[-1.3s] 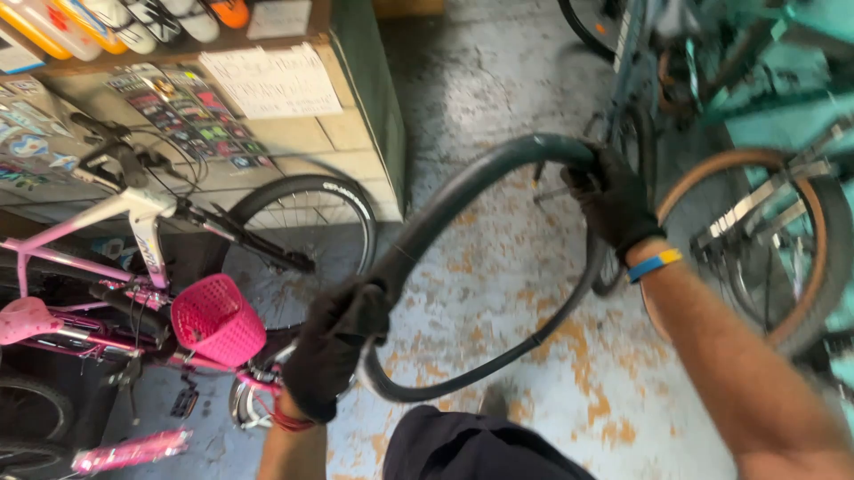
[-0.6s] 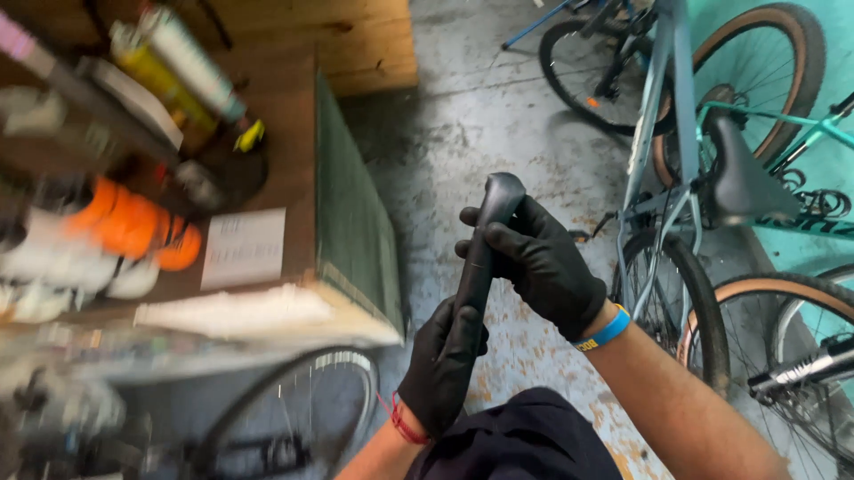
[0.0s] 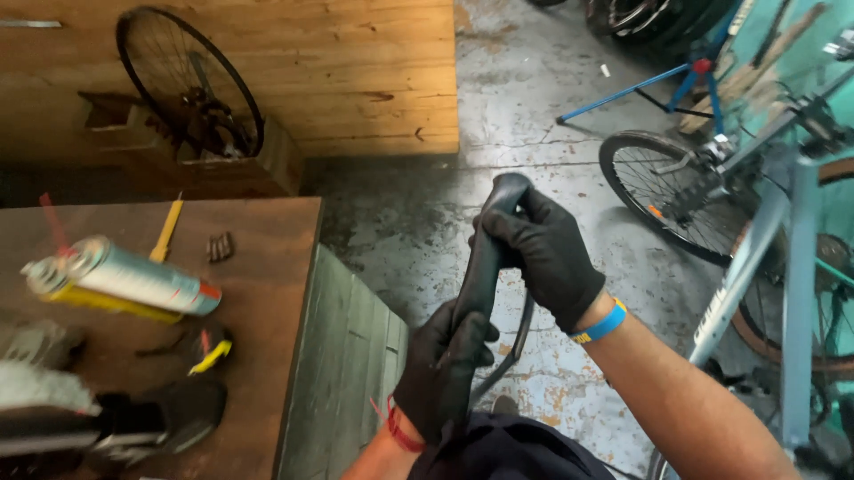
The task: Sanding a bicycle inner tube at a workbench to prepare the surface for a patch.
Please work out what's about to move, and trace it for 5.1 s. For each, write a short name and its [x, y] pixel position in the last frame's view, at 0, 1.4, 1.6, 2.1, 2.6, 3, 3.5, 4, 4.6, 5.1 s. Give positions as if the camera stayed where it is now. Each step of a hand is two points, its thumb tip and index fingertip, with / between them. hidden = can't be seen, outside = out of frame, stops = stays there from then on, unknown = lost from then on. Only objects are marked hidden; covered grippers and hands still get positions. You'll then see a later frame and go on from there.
black bicycle inner tube: [480, 273] outside outside outside outside outside outside outside outside outside
left hand: [475, 315]/[487, 320] outside outside outside outside outside outside outside outside outside
right hand: [486, 221]/[488, 196] outside outside outside outside outside outside outside outside outside

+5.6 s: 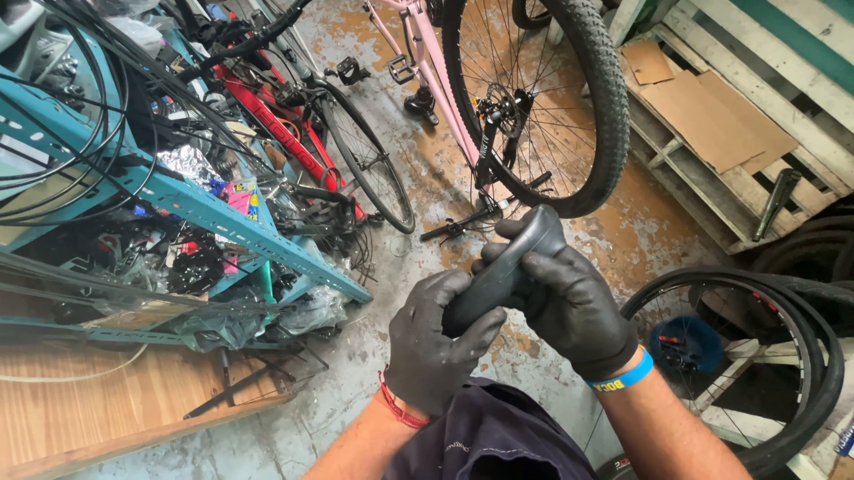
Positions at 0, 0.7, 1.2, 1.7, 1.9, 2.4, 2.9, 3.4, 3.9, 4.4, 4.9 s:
black bicycle inner tube: [494, 280] [510, 274] [506, 256] [533, 265] [551, 274] [562, 287] [628, 288] [720, 244] [783, 163] [818, 52] outside
left hand: [500, 313]/[464, 277] [507, 313]/[484, 288] [496, 291]/[502, 288] unknown
right hand: [527, 263]/[503, 229] [548, 240]/[525, 203] [494, 298]/[464, 288] [508, 258]/[494, 262] [504, 233]/[496, 243] [605, 235]/[558, 221] [734, 209]/[685, 184] outside/[816, 134] [804, 138]/[822, 103] outside outside

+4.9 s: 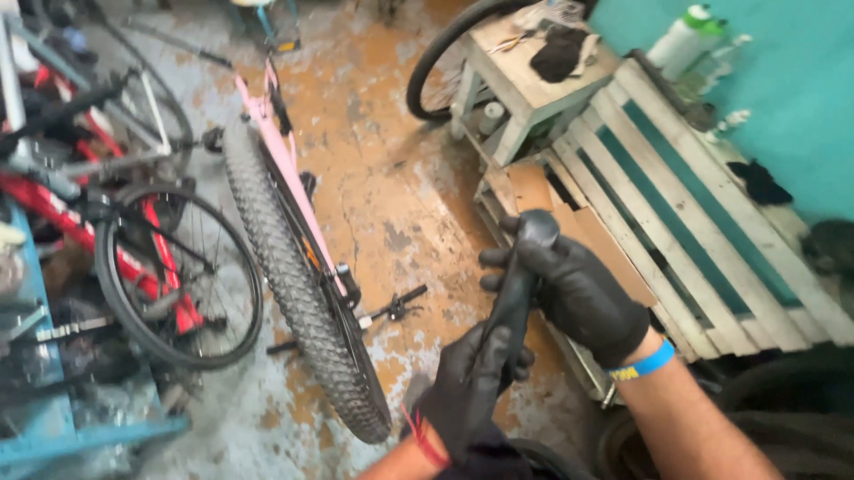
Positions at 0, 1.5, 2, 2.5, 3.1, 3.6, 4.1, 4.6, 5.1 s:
black bicycle inner tube: [515, 293] hidden hidden [323, 1] outside outside outside outside outside

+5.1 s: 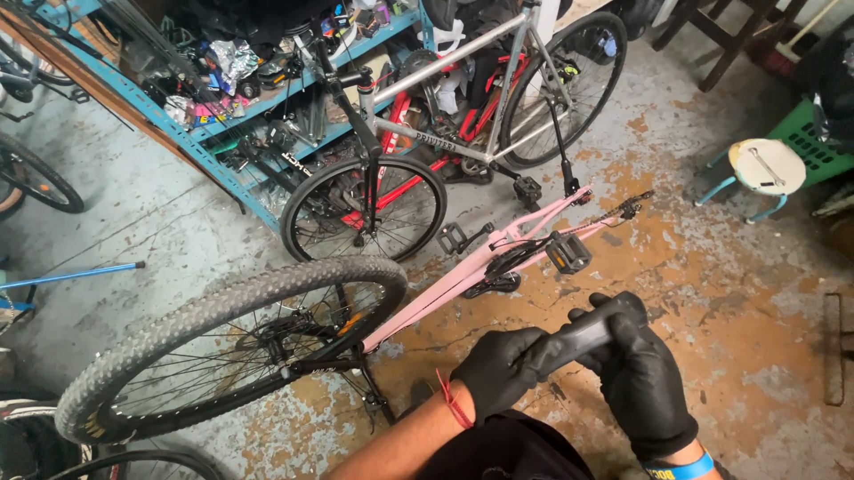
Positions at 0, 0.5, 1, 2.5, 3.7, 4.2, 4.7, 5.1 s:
black bicycle inner tube: [574, 339] [607, 320] [655, 312] outside outside outside outside outside
left hand: [555, 346]/[549, 367] [573, 310]/[577, 333] [633, 292]/[612, 323] outside unknown
right hand: [620, 319]/[591, 304] [670, 313]/[633, 293] [717, 304]/[691, 316] outside outside outside outside outside

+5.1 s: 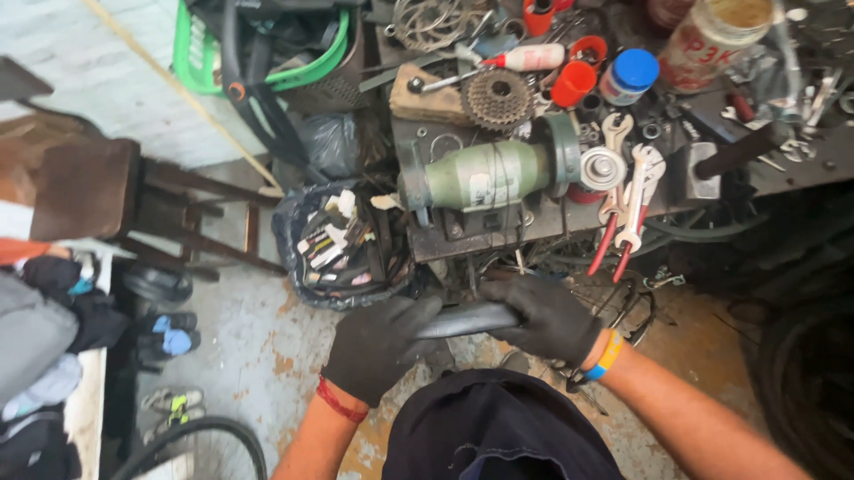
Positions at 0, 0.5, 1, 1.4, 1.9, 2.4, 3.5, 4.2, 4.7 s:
black bicycle inner tube: [462, 320] [464, 317] [438, 266] [445, 248] [451, 242] [453, 236] [431, 236] [409, 242] [430, 249]
left hand: [430, 335]/[436, 307] [422, 338]/[433, 317] [399, 287]/[406, 272] [404, 267]/[409, 246] [410, 281]/[411, 256] [397, 263]/[400, 249] [384, 264]/[383, 255] [368, 264]/[370, 249] [375, 249]/[382, 244]
right hand: [490, 330]/[479, 292] [496, 320]/[486, 289] [475, 260]/[466, 252] [478, 249]/[482, 245] [476, 231]/[478, 228] [486, 224]/[492, 218] [466, 222]/[468, 211] [448, 237]/[458, 229] [494, 252]/[483, 241]

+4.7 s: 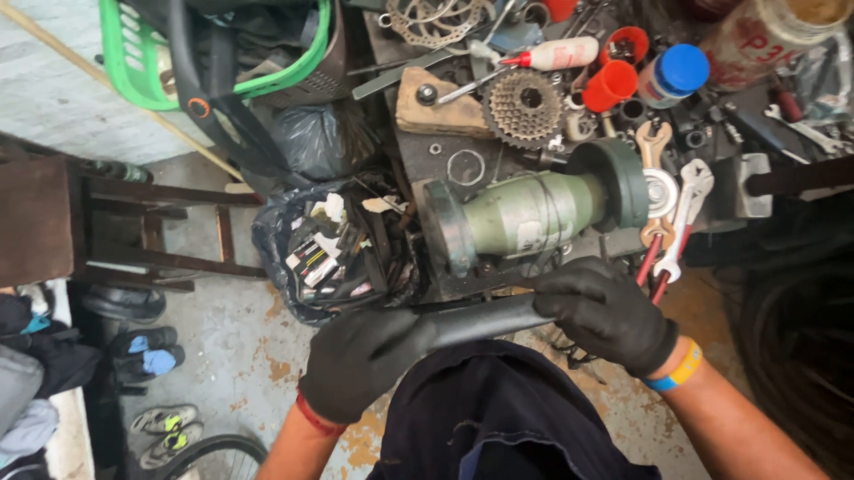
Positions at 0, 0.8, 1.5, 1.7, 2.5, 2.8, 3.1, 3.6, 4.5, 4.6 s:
black bicycle inner tube: [480, 320] [467, 302] [475, 282] [457, 285] [478, 279] [472, 280] [434, 291] [434, 290] [433, 295] [449, 296]
left hand: [417, 326]/[428, 326] [420, 315]/[422, 307] [434, 319]/[429, 297] [398, 300]/[401, 275] [449, 296]/[438, 285] [438, 291]/[433, 287] [402, 287]/[388, 304] [403, 310]/[406, 299] [391, 310]/[387, 316] [406, 318]/[402, 309]
right hand: [549, 312]/[537, 303] [522, 305]/[513, 282] [524, 265]/[537, 254] [499, 279]/[512, 274] [519, 269]/[534, 268] [511, 265]/[526, 269] [478, 284]/[491, 285] [474, 281]/[490, 281] [476, 292]/[492, 291] [500, 301]/[504, 281]

